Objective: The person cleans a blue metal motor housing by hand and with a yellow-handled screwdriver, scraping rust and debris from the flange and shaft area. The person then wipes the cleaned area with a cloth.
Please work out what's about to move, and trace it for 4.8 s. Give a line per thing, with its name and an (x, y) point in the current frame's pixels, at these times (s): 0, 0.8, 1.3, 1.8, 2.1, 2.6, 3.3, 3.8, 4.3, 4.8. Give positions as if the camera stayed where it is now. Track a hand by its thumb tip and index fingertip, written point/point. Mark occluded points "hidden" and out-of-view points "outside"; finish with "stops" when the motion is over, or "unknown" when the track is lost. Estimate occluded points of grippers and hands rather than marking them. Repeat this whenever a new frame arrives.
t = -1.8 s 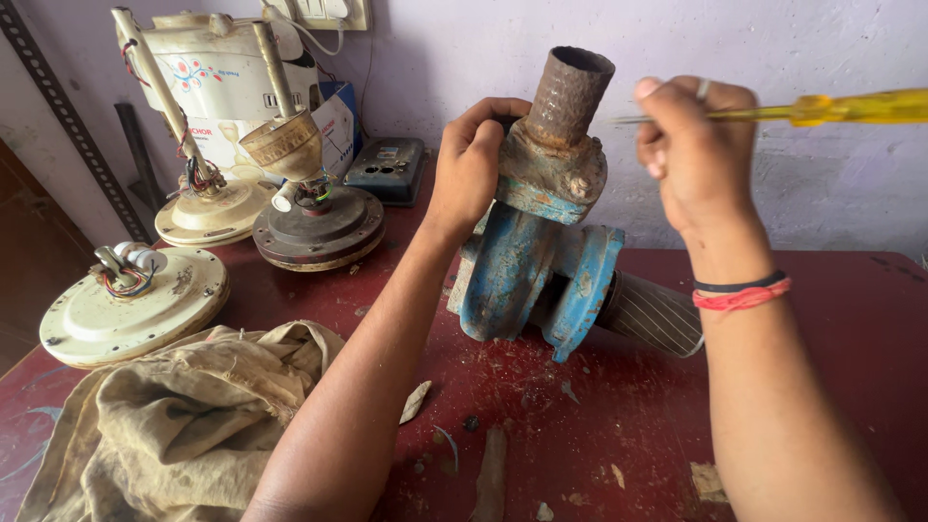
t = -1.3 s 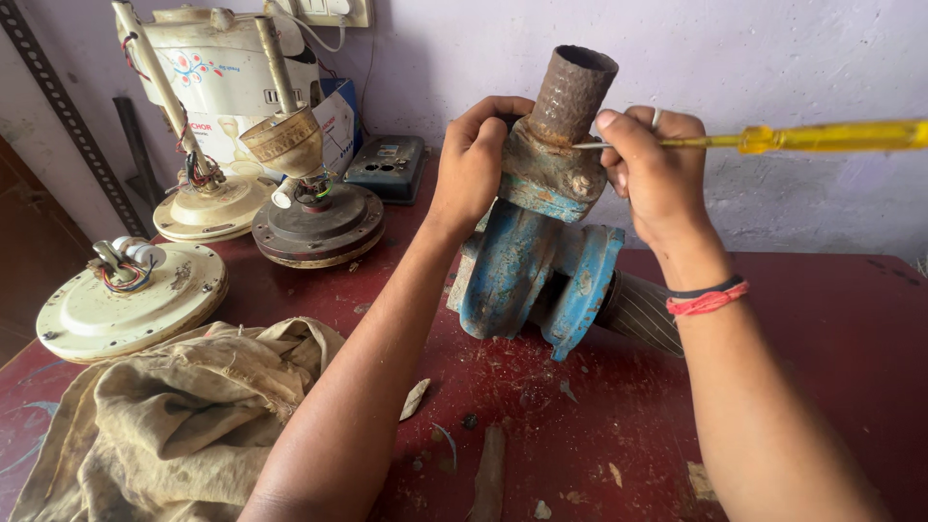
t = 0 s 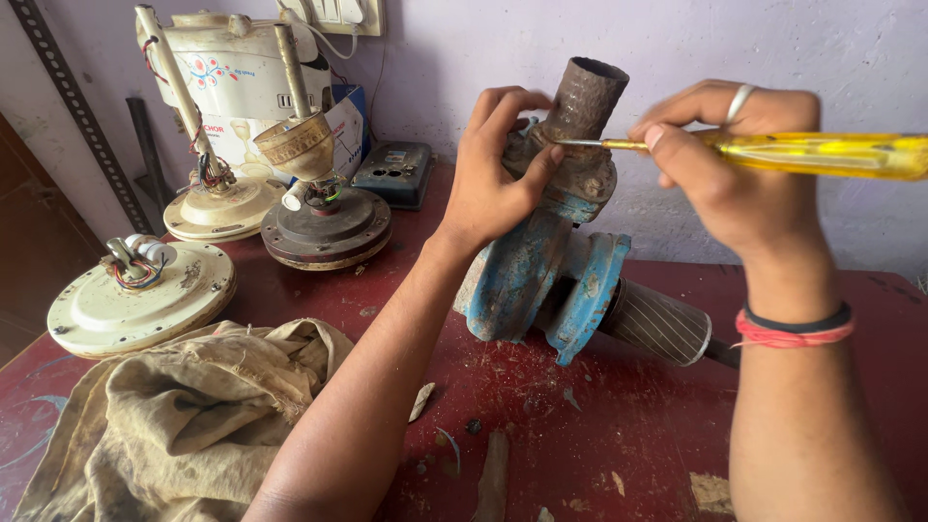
yellow-handled screwdriver: (737, 149) (713, 161) (684, 206) (658, 233) (643, 240) (701, 205) (679, 220) (696, 220) (655, 229) (681, 212)
left hand: (555, 151)/(550, 103) (510, 150)/(537, 109) (497, 147)/(536, 115) stops
right hand: (654, 134)/(643, 140) (624, 160)/(616, 157) (608, 158)/(597, 167) (588, 198)/(589, 196) (579, 193)/(580, 190) (611, 182)/(613, 190) (625, 185)/(622, 187) (611, 191)/(605, 198) (601, 194)/(600, 195) (595, 184)/(591, 188)

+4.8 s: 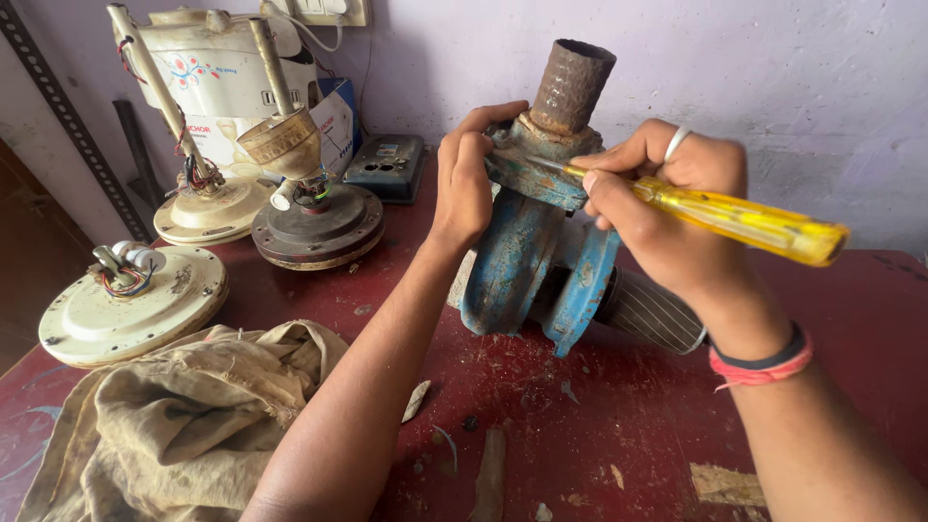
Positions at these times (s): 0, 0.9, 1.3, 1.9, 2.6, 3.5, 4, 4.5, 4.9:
yellow-handled screwdriver: (673, 200) (673, 212) (655, 194) (691, 171) (694, 180) (668, 229) (615, 224) (677, 206) (682, 199)
right hand: (584, 173)/(580, 178) (577, 185)/(577, 185) (598, 174)/(601, 179) (607, 159)/(612, 167) (633, 163)/(639, 172) (591, 189)/(598, 192) (564, 187)/(571, 182) (598, 183)/(598, 186) (602, 173)/(605, 179)

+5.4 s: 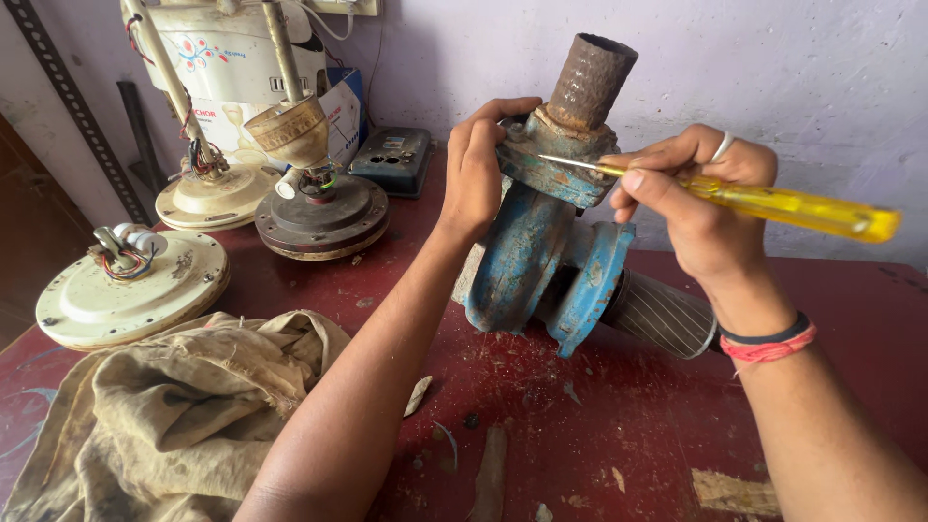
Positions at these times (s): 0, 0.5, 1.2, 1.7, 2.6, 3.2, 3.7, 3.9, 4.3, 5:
yellow-handled screwdriver: (710, 190) (729, 179) (693, 168) (691, 186) (712, 185) (722, 182) (715, 186) (692, 194) (713, 184) (706, 205)
right hand: (644, 171)/(649, 179) (656, 160)/(659, 172) (604, 193)/(605, 195) (605, 173)/(608, 165) (605, 167)/(605, 167) (605, 167)/(607, 170) (608, 169)/(610, 173) (611, 167)/(612, 164) (610, 165)/(609, 168) (597, 171)/(594, 173)

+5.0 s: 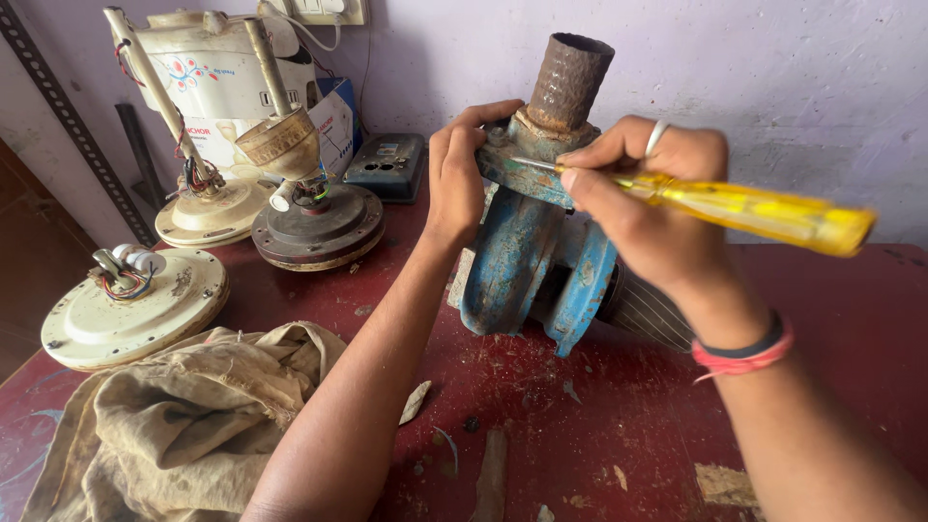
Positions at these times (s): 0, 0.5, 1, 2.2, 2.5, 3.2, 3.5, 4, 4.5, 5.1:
yellow-handled screwdriver: (676, 194) (632, 223) (623, 212) (608, 210) (609, 209) (671, 179) (666, 179) (676, 179) (655, 186) (646, 188)

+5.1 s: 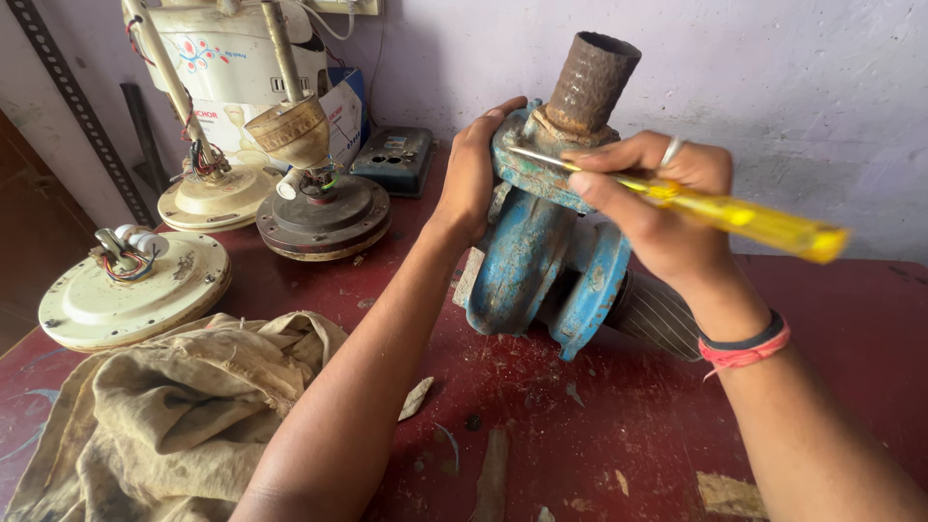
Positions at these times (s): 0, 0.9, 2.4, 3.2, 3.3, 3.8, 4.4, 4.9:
yellow-handled screwdriver: (670, 194) (683, 193) (692, 193) (722, 182) (683, 193) (725, 187) (769, 174) (707, 201)
right hand: (593, 167)/(594, 161) (579, 179)/(579, 166) (604, 171)/(604, 172) (600, 171)/(604, 172) (603, 173)/(605, 168) (617, 174)/(620, 172) (666, 180)/(669, 180) (625, 176)/(624, 171)

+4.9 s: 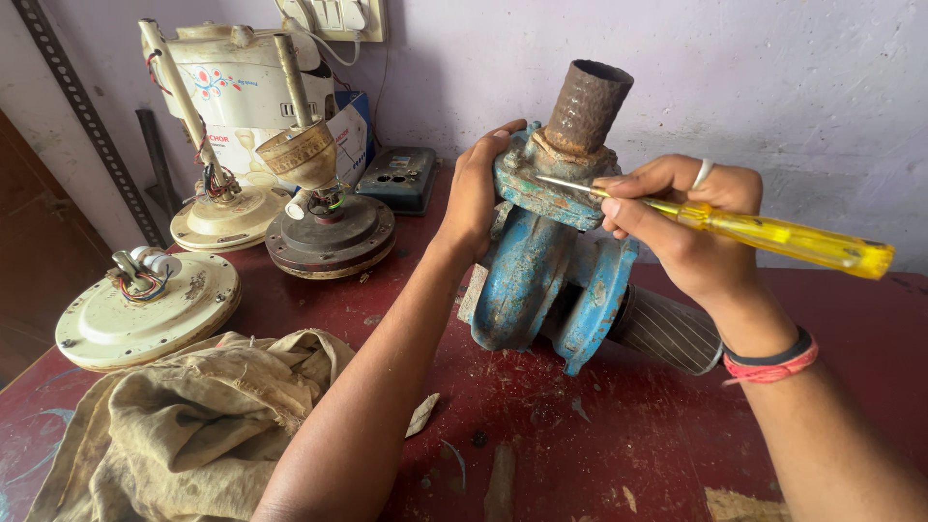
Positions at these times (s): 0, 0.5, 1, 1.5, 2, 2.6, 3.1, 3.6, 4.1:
yellow-handled screwdriver: (705, 218) (743, 218) (658, 254) (686, 229) (619, 242) (594, 232) (606, 251) (643, 246) (654, 227)
right hand: (625, 193)/(624, 188) (629, 198)/(632, 202) (592, 209)/(595, 212) (586, 188)/(586, 187) (560, 196)/(566, 196) (536, 179)/(540, 170) (541, 187)/(546, 183) (576, 206)/(575, 204) (574, 204)/(572, 197)

